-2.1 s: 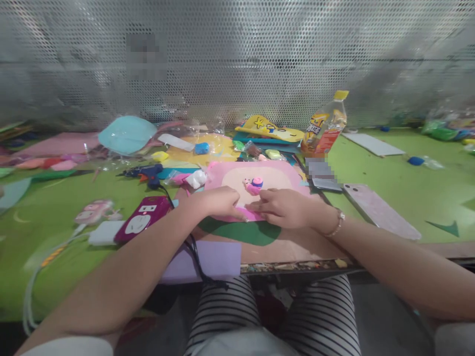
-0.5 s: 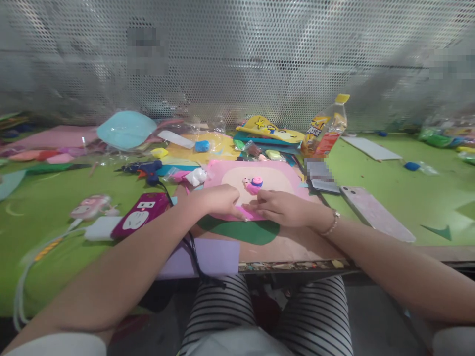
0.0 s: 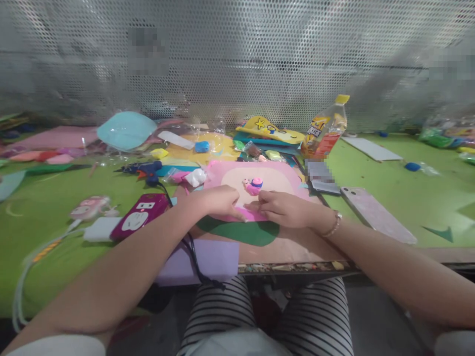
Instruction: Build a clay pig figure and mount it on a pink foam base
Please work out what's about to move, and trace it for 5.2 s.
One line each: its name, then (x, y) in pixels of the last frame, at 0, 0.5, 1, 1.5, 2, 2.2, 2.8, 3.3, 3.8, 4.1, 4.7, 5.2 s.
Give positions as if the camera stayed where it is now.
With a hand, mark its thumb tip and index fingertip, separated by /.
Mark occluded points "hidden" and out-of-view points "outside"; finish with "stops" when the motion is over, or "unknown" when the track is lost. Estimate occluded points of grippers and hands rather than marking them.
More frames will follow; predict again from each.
white clay in plastic wrapper: (196, 177) (196, 177) (196, 177) (196, 177) (196, 177) (196, 177) (196, 177) (216, 178) (239, 180) (252, 188) (251, 189) (235, 162)
left hand: (247, 220)/(232, 210) (249, 221)/(230, 211) (246, 220)/(232, 211) (246, 221)/(230, 211) (246, 221)/(231, 211) (245, 220)/(230, 211) (237, 221)/(227, 213) (204, 184)/(204, 180) (230, 186)/(239, 177) (250, 199)/(251, 189) (251, 199)/(253, 190) (235, 172)/(237, 163)
right hand: (261, 214)/(249, 214) (261, 215)/(250, 215) (261, 213)/(246, 209) (268, 211)/(268, 217) (270, 214)/(260, 216) (265, 211)/(249, 208) (266, 217)/(255, 211) (267, 211)/(259, 214) (265, 199)/(253, 198) (269, 186)/(265, 186) (263, 183)/(259, 189) (248, 158)/(250, 164)

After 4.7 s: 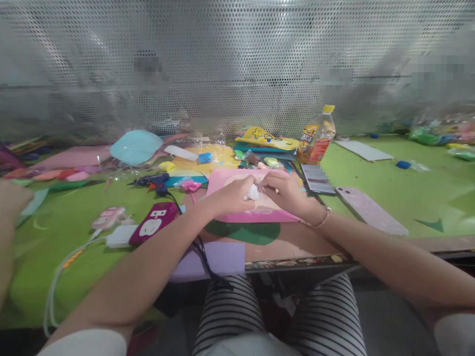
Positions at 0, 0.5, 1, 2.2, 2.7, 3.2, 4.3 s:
white clay in plastic wrapper: (252, 192) (237, 169) hidden hidden hidden hidden hidden
left hand: (253, 202)/(254, 193) (238, 178)/(238, 170) (215, 183)/(211, 170) (230, 204)/(229, 178) (227, 204)/(228, 179) (230, 205)/(229, 182) (229, 203)/(222, 179)
right hand: (263, 186)/(260, 192) (249, 165)/(250, 170) (240, 199)/(236, 202) (248, 209)/(241, 212) (254, 209)/(247, 212) (246, 217)/(230, 208) (243, 218)/(227, 208)

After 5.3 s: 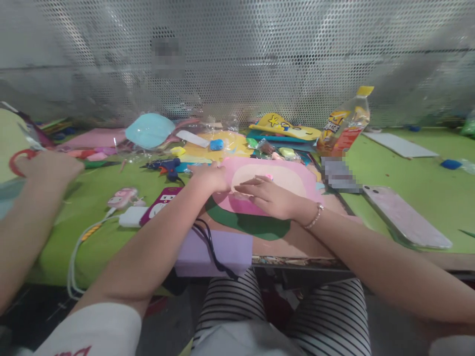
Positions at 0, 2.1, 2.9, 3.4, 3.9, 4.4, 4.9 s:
right hand: (250, 199)/(233, 195) (247, 207)/(235, 205) (246, 205)/(232, 199) (245, 212)/(229, 200) (279, 168)/(270, 172) (279, 174)/(265, 167) (274, 173)/(270, 176)

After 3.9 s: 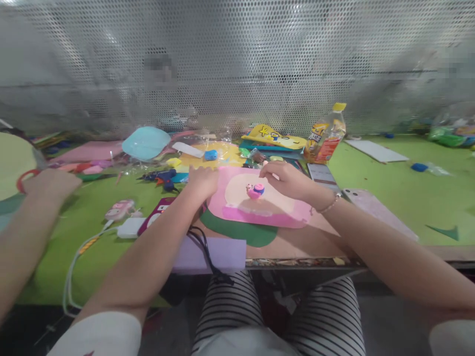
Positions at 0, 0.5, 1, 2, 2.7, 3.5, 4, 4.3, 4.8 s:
left hand: (217, 186)/(219, 181) (247, 177)/(251, 177) (261, 187)/(267, 174) (219, 184)/(222, 180) (225, 199)/(225, 187) (222, 196)/(225, 187) (222, 197)/(225, 185) stops
right hand: (269, 177)/(262, 181) (269, 182)/(256, 176) (265, 182)/(262, 184) (242, 197)/(240, 202) (244, 208)/(231, 205) (246, 216)/(233, 210) (245, 216)/(232, 210) (241, 218)/(228, 209) (238, 217)/(228, 209)

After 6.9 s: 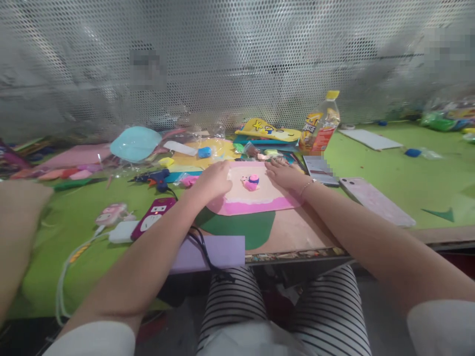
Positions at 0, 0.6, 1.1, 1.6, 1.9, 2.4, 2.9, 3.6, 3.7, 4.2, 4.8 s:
white clay in plastic wrapper: hidden (238, 173) (242, 175) (247, 181) (244, 177) hidden hidden hidden hidden hidden hidden
left hand: (225, 181)/(229, 171) (243, 173)/(239, 176) (251, 180)/(245, 181) (252, 187)/(252, 186) (249, 182)/(248, 185) (254, 206)/(265, 202) (261, 212)/(271, 206) (262, 214)/(266, 209) (261, 213)/(265, 209) (262, 217)/(281, 203) (263, 216)/(277, 210)
right hand: (268, 173)/(265, 165) (264, 162)/(261, 164) (258, 175)/(249, 177) (253, 181)/(252, 181) (265, 173)/(263, 175) (275, 188)/(270, 190) (276, 201)/(267, 191) (269, 217)/(271, 199) (271, 213)/(272, 197) (296, 192)/(286, 184) (280, 211)/(282, 211)

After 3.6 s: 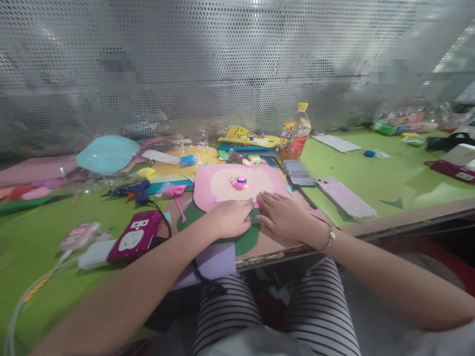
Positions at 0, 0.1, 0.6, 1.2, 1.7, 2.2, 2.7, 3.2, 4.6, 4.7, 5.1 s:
white clay in plastic wrapper: hidden hidden hidden hidden hidden hidden (249, 206) (255, 213) hidden hidden hidden
left hand: (250, 219)/(253, 213) (249, 218)/(253, 213) (250, 221)/(267, 206) (251, 221)/(264, 214) (251, 221)/(265, 209) (251, 220)/(265, 208) (258, 216)/(255, 191) (272, 231)/(264, 200) (268, 228)/(258, 214) (268, 227)/(257, 214) (262, 226)/(254, 221)
right hand: (257, 221)/(257, 204) (258, 217)/(259, 201) (280, 195)/(270, 188) (267, 214)/(269, 214) (273, 211)/(280, 214) (274, 210)/(270, 205) (272, 203)/(261, 199) (263, 214)/(256, 216) (249, 200)/(239, 205) (251, 202)/(242, 206) (250, 208)/(238, 205)

